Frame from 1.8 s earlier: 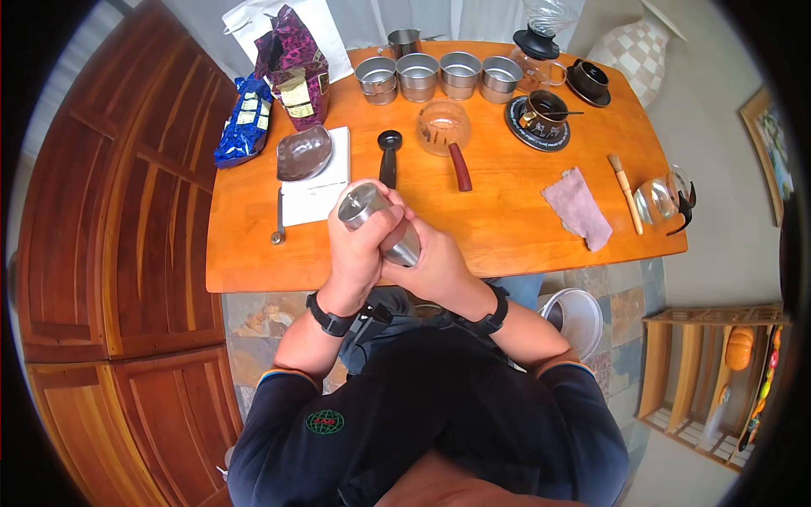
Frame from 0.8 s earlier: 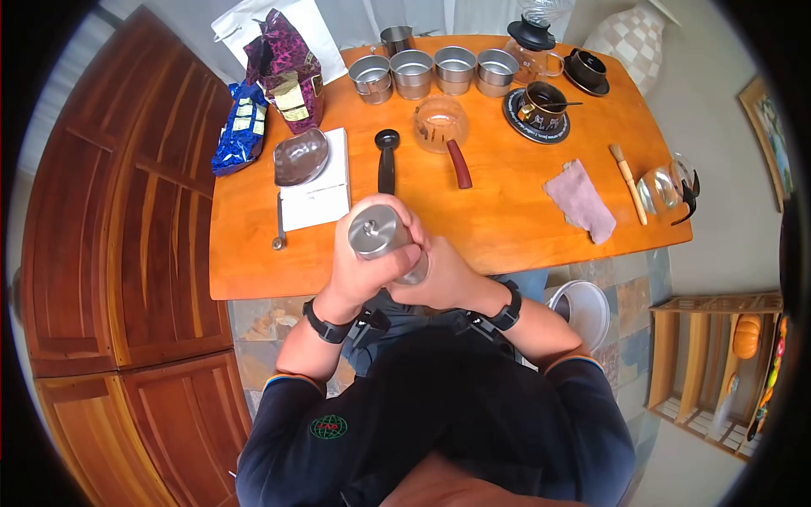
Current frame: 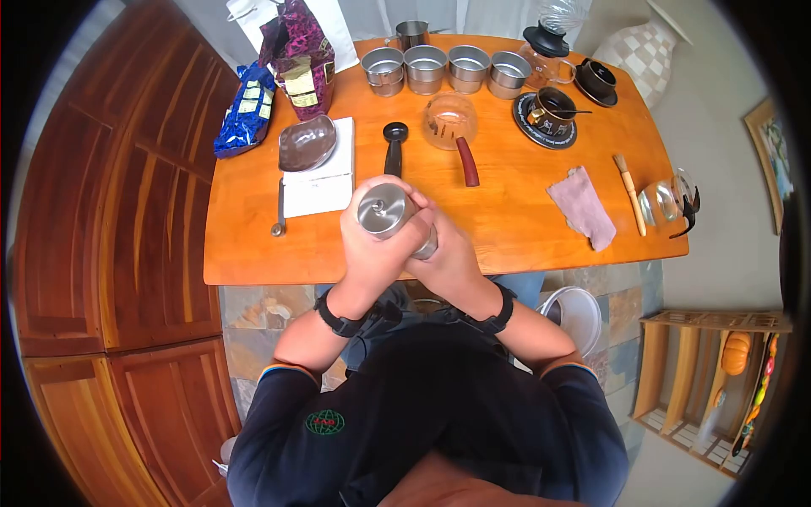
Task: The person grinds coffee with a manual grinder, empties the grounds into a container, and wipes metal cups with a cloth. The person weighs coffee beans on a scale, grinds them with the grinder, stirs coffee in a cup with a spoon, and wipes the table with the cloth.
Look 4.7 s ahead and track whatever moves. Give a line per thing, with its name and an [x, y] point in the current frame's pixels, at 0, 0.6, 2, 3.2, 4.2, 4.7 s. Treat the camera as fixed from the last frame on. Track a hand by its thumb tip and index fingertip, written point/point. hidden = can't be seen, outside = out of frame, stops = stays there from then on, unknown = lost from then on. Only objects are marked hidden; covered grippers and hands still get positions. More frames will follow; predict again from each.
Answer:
steel grinder body with brown grip: [392, 217] [384, 209] [325, 214] [290, 242] stops
steel grinder catch cup: [423, 242] [425, 246] [445, 225] [478, 97] [455, 100] [454, 93]
left hand: [421, 214]/[407, 190] [402, 202]/[396, 180] [311, 190]/[319, 187] [309, 227]/[296, 221] stops
right hand: [392, 249]/[412, 207] [396, 257]/[413, 217] [417, 256]/[434, 205] [483, 111]/[474, 80] [473, 93]/[447, 83] [469, 93]/[442, 84]

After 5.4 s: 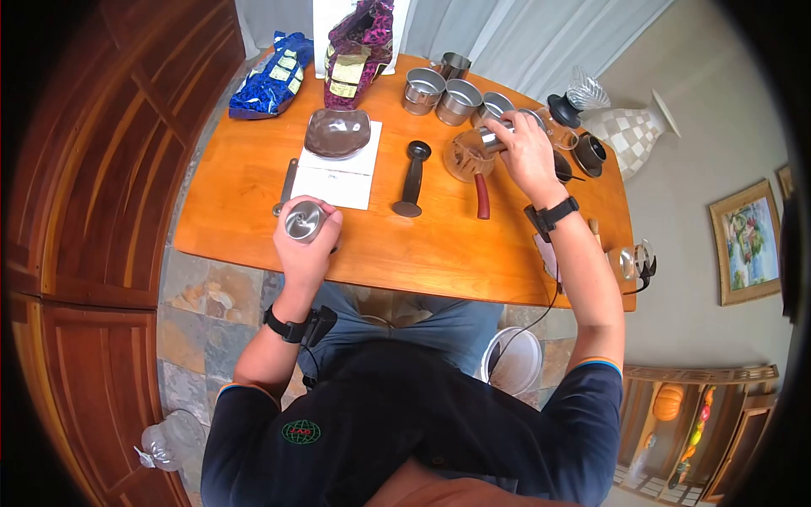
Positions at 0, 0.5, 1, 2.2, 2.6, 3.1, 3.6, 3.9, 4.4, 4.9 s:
steel grinder body with brown grip: [307, 223] [309, 224] [311, 223] [319, 228] [320, 229] [326, 231] [344, 221] [393, 228] [435, 245] [443, 248]
steel grinder catch cup: [495, 137] [494, 140] [497, 139] [500, 139] [499, 141] [507, 136] [477, 243] [426, 267] [442, 271] [453, 273]
left hand: [336, 215]/[320, 203] [340, 215]/[323, 204] [340, 217]/[325, 203] [347, 218]/[332, 207] [345, 221]/[331, 207] [346, 222]/[333, 208] [350, 200]/[343, 194] [394, 206]/[390, 196] [453, 239]/[442, 217] [458, 244]/[449, 221]
right hand: [509, 143]/[488, 124] [512, 145]/[489, 124] [511, 151]/[491, 125] [508, 153]/[499, 121] [509, 155]/[499, 124] [513, 151]/[506, 121] [459, 260]/[480, 223] [414, 287]/[431, 248] [425, 289]/[442, 251] [432, 284]/[457, 246]

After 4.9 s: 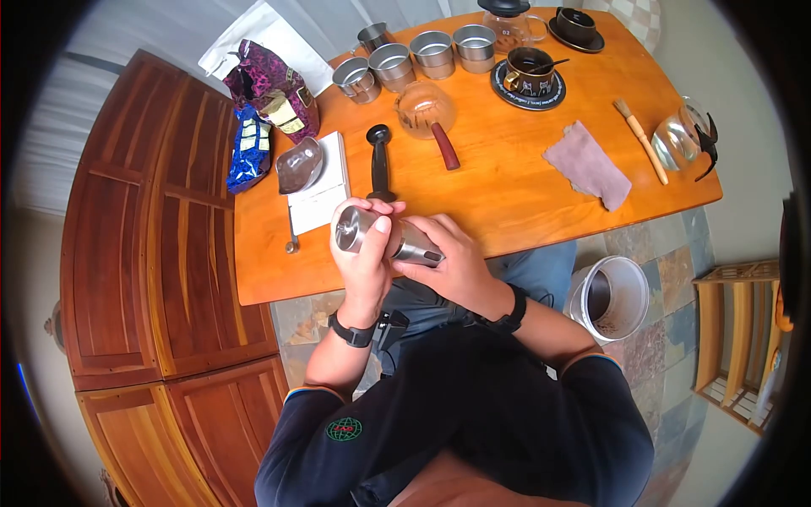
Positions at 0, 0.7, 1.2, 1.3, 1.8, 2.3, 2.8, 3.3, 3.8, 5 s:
steel grinder body with brown grip: [370, 233] [367, 234] [363, 231] [364, 231] [365, 237] [361, 246] [236, 251] [233, 219] stops
steel grinder catch cup: [419, 247] [409, 256] [407, 249] [407, 251] [406, 260] [421, 263] [279, 247] [260, 225] stops
left hand: [382, 223]/[369, 204] [374, 228]/[371, 211] [372, 224]/[366, 208] [371, 223]/[365, 208] [389, 238]/[379, 216] [389, 259]/[375, 235] [239, 231]/[229, 230] [235, 202]/[224, 209] [229, 211]/[215, 215] [320, 241]/[320, 262]
right hand: [401, 266]/[410, 218] [383, 272]/[400, 223] [383, 269]/[396, 220] [382, 272]/[395, 222] [388, 278]/[393, 236] [382, 282]/[380, 245] [414, 268]/[414, 217] [472, 254]/[473, 225] [486, 245]/[488, 219] [721, 146]/[705, 159]

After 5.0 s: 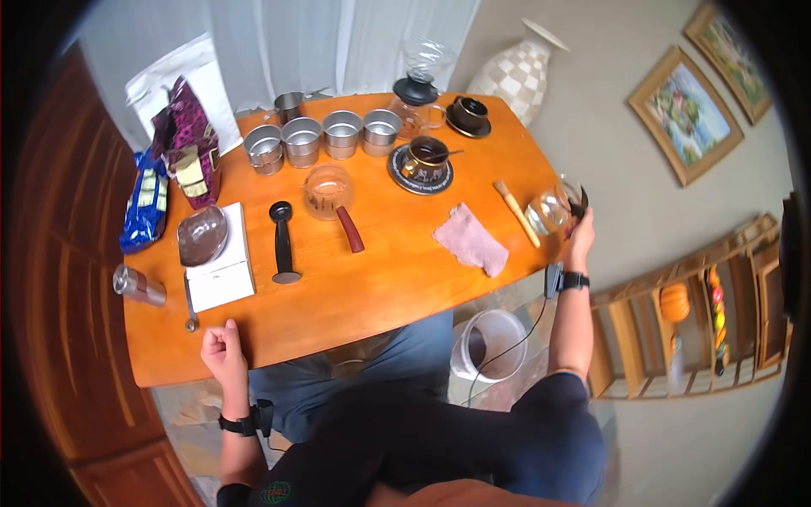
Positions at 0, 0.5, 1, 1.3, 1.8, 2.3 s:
glass kettle with black handle: [555, 210] [571, 195] [507, 155] [433, 157] [393, 166] [386, 167]
right hand: [591, 208]/[575, 220] [605, 197]/[593, 204] [559, 134]/[544, 145] [468, 117]/[457, 132] [399, 124]/[414, 151] [379, 129]/[395, 150]

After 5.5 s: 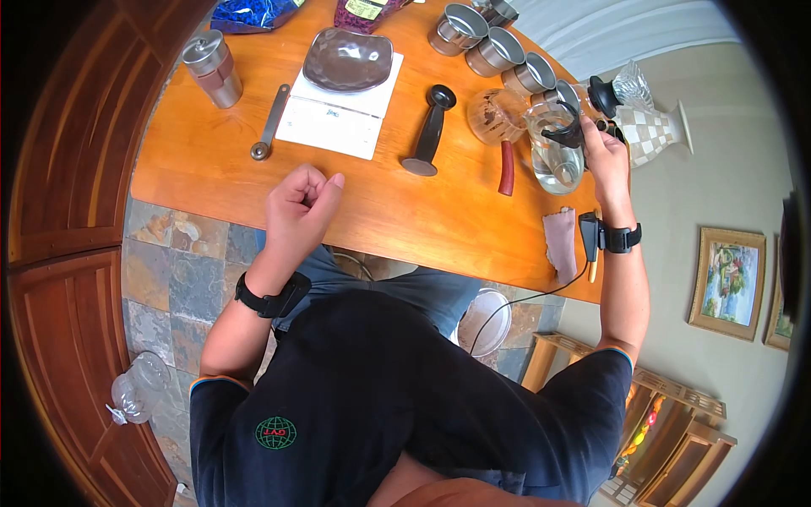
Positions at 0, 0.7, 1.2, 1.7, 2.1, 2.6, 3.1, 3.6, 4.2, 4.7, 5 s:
glass kettle with black handle: [556, 147] [607, 215] [630, 293] [627, 272] stops
glass pot with red-brown handle: [497, 117] [497, 117] [497, 117] [497, 117] [497, 117] [497, 117] [497, 121] [522, 169] [520, 188] [510, 189] [495, 195]
right hand: [584, 118]/[582, 148] [647, 238]/[633, 240] [643, 312]/[633, 307] [640, 294]/[629, 291] [634, 306]/[624, 304] [536, 206]/[518, 192] [519, 179]/[497, 173] [537, 239]/[515, 230] [537, 262]/[517, 253] [530, 271]/[511, 259] [524, 277]/[505, 264]

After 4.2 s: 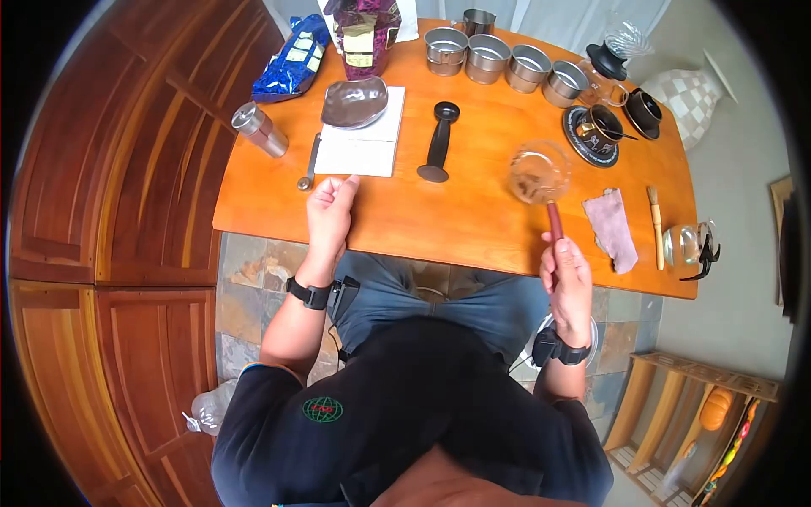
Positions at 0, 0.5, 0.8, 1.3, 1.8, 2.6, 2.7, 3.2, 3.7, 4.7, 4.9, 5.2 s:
glass pot with red-brown handle: [539, 174] [528, 177] [513, 186] [523, 179] [514, 180] [511, 183] [500, 194] [509, 188] [518, 181] [494, 201] [521, 183] [502, 199]
right hand: [563, 240]/[543, 237] [555, 250]/[537, 244] [549, 257]/[530, 249] [552, 251]/[534, 244] [552, 254]/[533, 247] [549, 255]/[530, 249] [546, 258]/[527, 253] unknown

